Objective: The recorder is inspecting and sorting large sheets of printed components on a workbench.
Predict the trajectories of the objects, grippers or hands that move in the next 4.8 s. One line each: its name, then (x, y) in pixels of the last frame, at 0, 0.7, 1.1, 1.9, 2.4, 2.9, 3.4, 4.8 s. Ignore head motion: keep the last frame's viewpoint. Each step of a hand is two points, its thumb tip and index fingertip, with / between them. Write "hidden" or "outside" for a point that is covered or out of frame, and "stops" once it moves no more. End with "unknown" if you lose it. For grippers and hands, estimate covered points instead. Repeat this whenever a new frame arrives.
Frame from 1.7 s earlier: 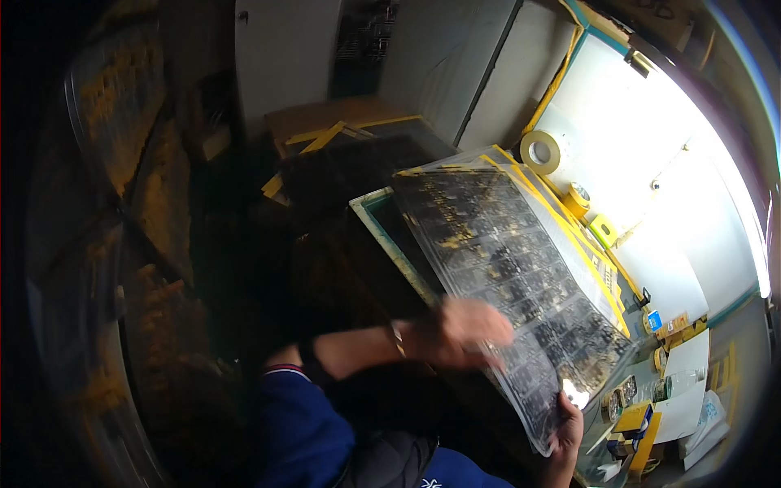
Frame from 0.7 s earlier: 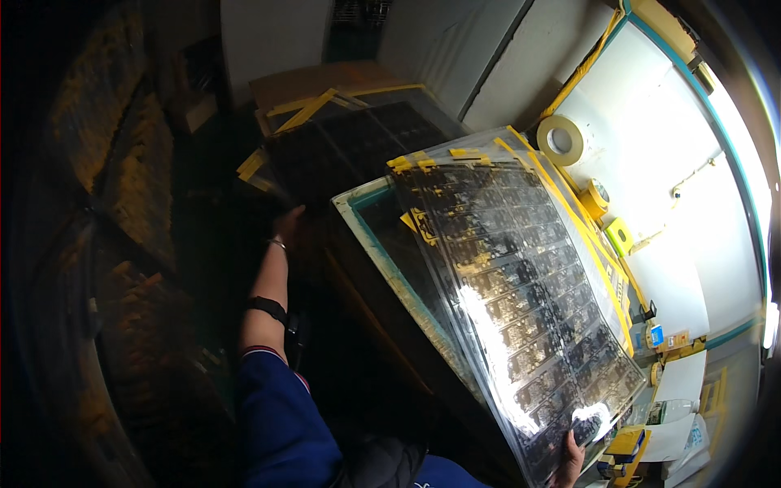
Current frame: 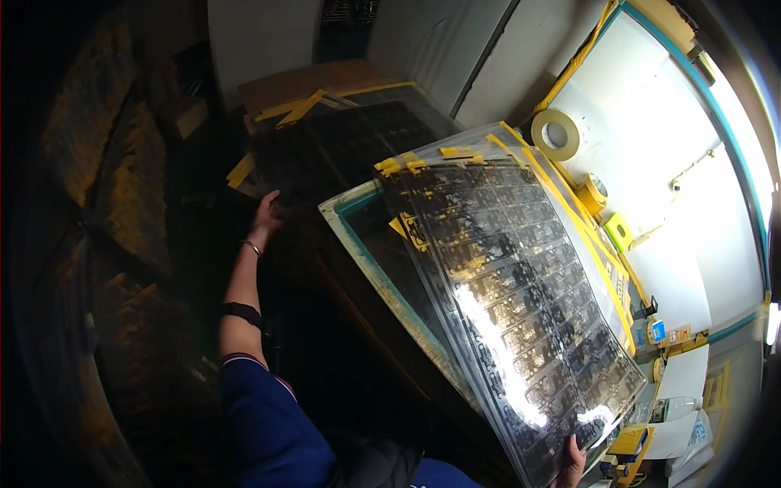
stack of black circuit film sheets: (510, 299) (512, 296) (513, 301) (552, 365) (593, 383) (562, 349) (553, 350) (509, 392)
single black circuit film sheet: (342, 149) (359, 131) (407, 123) (560, 378) (573, 386) (600, 397) (598, 400) hidden
left hand: (282, 217)/(276, 190) (298, 169)/(290, 166) (319, 121)/(320, 119) (553, 238)/(552, 220) (619, 350)/(619, 336) (602, 396)/(607, 363) (423, 419)/(495, 361) (325, 261)/(330, 248)
right hand: (571, 434)/(567, 424) (571, 441)/(574, 428) (565, 439)/(567, 425) (547, 416)/(555, 395) (576, 431)/(567, 399) (538, 414)/(560, 387) (548, 428)/(563, 408) (584, 471)/(591, 448)

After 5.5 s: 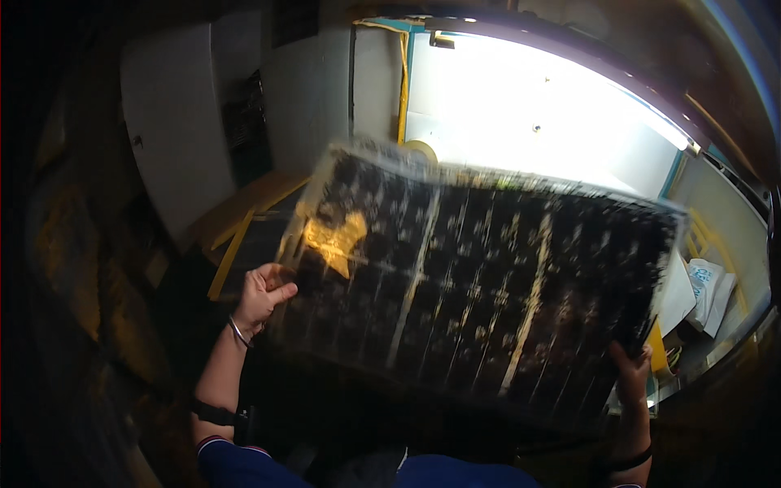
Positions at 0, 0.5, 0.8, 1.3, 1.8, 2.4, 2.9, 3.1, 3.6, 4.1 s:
stack of black circuit film sheets: (476, 287) (474, 249) (484, 239) (489, 230) (479, 243) (480, 243) (445, 300) (451, 323) (453, 325) (459, 325)
left hand: (297, 288)/(297, 273) (309, 231)/(306, 227) (320, 245)/(306, 248) (316, 240)/(308, 245) (313, 253)/(303, 254) (320, 275)/(306, 277) (307, 260)/(294, 247) (367, 327)/(362, 279) (407, 363)/(424, 358) (397, 357)/(415, 355)
right hand: (612, 347)/(620, 332) (630, 321)/(633, 297) (619, 319)/(622, 305) (622, 323)/(632, 310) (609, 332)/(619, 311) (611, 334)/(618, 319) (567, 336)/(568, 329) (556, 354)/(553, 350) (549, 353)/(540, 352) (561, 328)/(559, 314)

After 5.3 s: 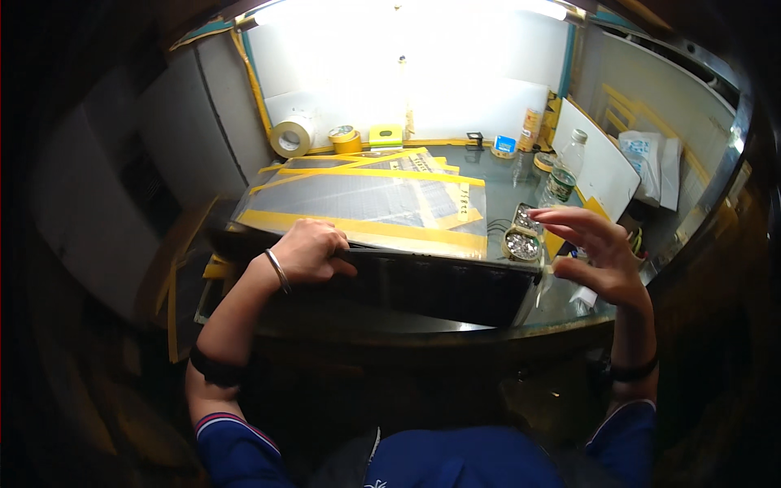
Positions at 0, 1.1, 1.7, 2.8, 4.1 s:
stack of black circuit film sheets: (384, 278) (388, 270) (498, 196) (509, 257) (520, 297)
yellow-edged plastic sleeve labeled 22836: (360, 207) (360, 207) (352, 249) (313, 262) (321, 240)
left hand: (347, 272)/(336, 259) (372, 273)/(367, 252) (457, 302)/(450, 266) (367, 334)/(351, 336) (382, 194)/(371, 197)
right hand: (548, 275)/(541, 217) (429, 271)/(434, 261) (648, 286)/(657, 287) (654, 339)/(662, 341) (657, 353)/(654, 341)

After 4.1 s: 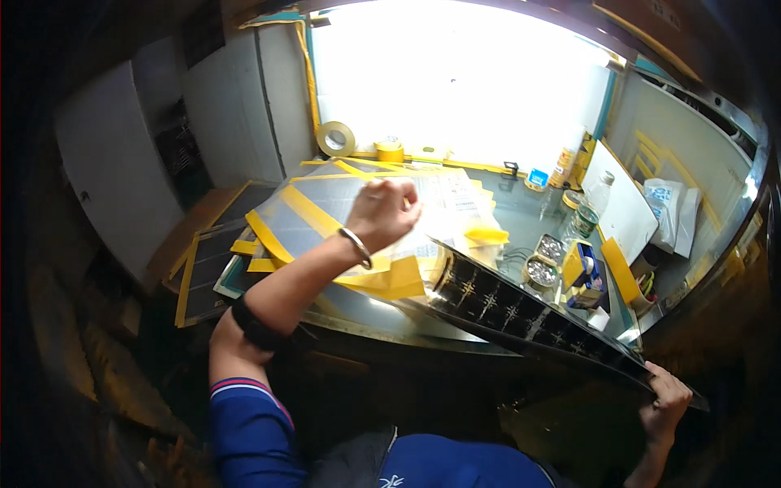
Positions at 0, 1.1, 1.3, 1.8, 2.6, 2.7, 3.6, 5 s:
stack of black circuit film sheets: (531, 320) (520, 289) (520, 291) (458, 293) (452, 287) (456, 286) (452, 302) (352, 279)
yellow-edged plastic sleeve labeled 22836: (354, 238) (355, 225) (375, 243) (388, 262) (395, 258) (393, 257) (389, 269) (353, 278)
left hand: (423, 204)/(412, 204) (410, 220)/(399, 223) (477, 253)/(464, 254) (458, 295)/(477, 232) (449, 271)/(444, 259) (446, 267)/(439, 255) (415, 262)/(408, 247) (411, 394)/(409, 335)
right hand: (651, 387)/(650, 375) (583, 334)/(590, 328) (574, 330)/(582, 325) (517, 315)/(520, 309) (507, 304)/(511, 296) (522, 311)/(529, 299) (581, 342)/(593, 319) (423, 371)/(436, 321)

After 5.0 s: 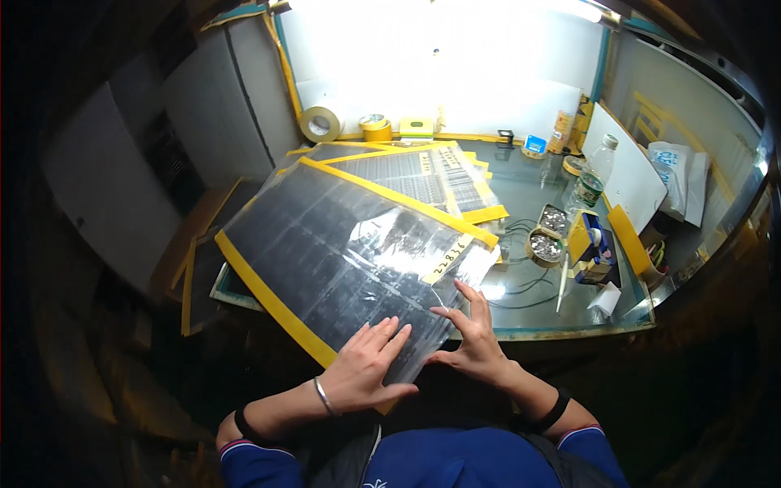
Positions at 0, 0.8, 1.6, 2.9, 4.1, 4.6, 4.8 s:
stack of black circuit film sheets: (348, 268) (295, 267) (239, 260) (211, 268) stops
yellow-edged plastic sleeve labeled 22836: (348, 268) (295, 267) (239, 260) (211, 268) stops
yellow-edged plastic sleeve labeled 22834: (397, 183) (397, 183) (397, 183) (397, 183) (377, 208) (406, 240) (391, 255)
finely patterned gray film sheets: (397, 183) (397, 183) (397, 183) (397, 183) (377, 208) (406, 240) (391, 255)
left hand: (415, 387)/(408, 325) (338, 358)/(363, 370) (184, 319)/(180, 316) (232, 331)/(226, 333) (458, 239)/(442, 235) (411, 337)/(419, 323) (395, 380)/(396, 353)
right hand: (427, 360)/(437, 307) (507, 302)/(508, 295) (521, 296)/(523, 292) (543, 292)/(545, 285) (505, 287)/(505, 286) (512, 284)/(510, 284) (513, 284)/(512, 283)

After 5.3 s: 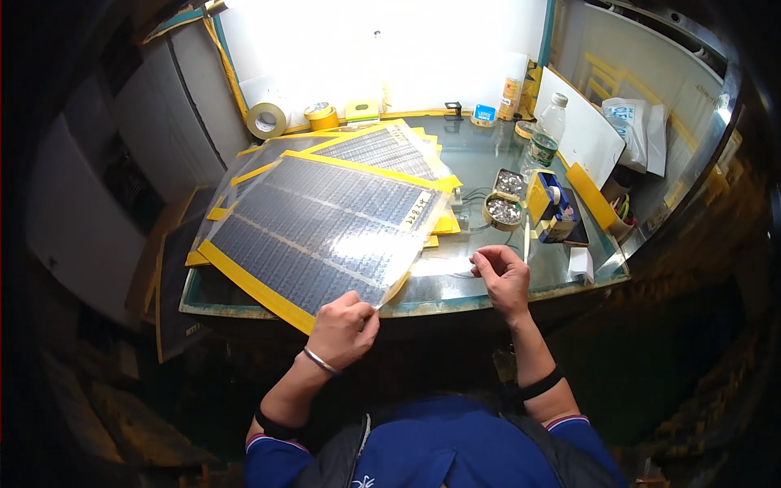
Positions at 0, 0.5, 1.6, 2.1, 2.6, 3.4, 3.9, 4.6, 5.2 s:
yellow-edged plastic sleeve labeled 22834: (323, 234) (321, 235) (326, 247) (327, 255) (379, 225) (402, 231) (394, 224) (287, 227) (307, 204)
finely patterned gray film sheets: (323, 234) (321, 235) (326, 247) (327, 255) (379, 225) (427, 225) (458, 212) (542, 174) (517, 189)
left hand: (374, 317)/(370, 315) (365, 313)/(359, 318) (374, 331)/(359, 338) (382, 326)/(374, 326) (227, 285)/(219, 281) (204, 257)/(216, 250) (195, 251)/(206, 249) (173, 288)/(178, 282) (212, 239)/(202, 225)
right hand: (477, 254)/(476, 253) (477, 256)/(477, 254) (457, 206)/(445, 203) (385, 278)/(376, 277) (465, 260)/(463, 248) (534, 264)/(534, 246) (558, 253)/(552, 230) (663, 259)/(652, 259) (629, 255)/(632, 238)

